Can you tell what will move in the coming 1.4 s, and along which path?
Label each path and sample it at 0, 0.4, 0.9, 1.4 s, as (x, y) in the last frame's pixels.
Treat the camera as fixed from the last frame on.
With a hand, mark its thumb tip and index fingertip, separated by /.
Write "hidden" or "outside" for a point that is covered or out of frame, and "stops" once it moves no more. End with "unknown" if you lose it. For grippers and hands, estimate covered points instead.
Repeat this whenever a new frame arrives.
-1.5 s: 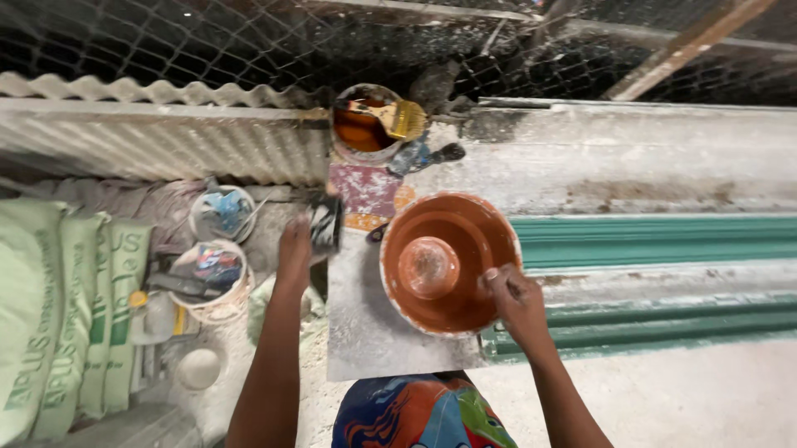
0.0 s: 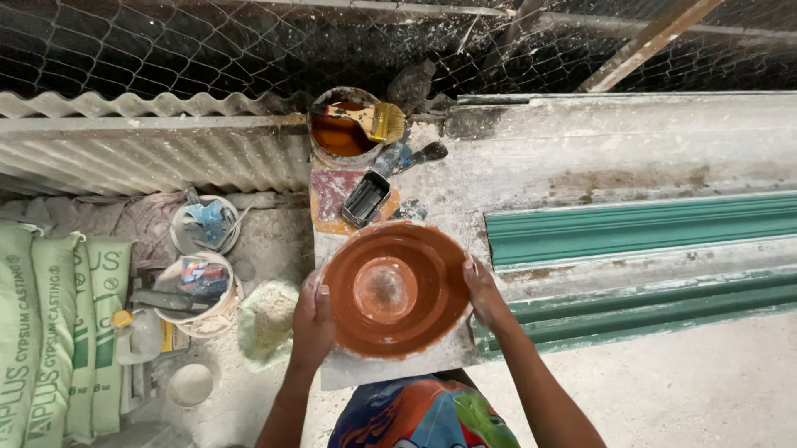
orange plastic basin: (396, 289) (407, 309) (436, 329) (473, 337)
left hand: (323, 287)/(325, 269) (336, 303)/(336, 303) (415, 277)/(402, 263) (430, 294)/(420, 277)
right hand: (465, 263)/(457, 252) (461, 257)/(450, 246) (456, 255)/(441, 243) (445, 287)/(436, 270)

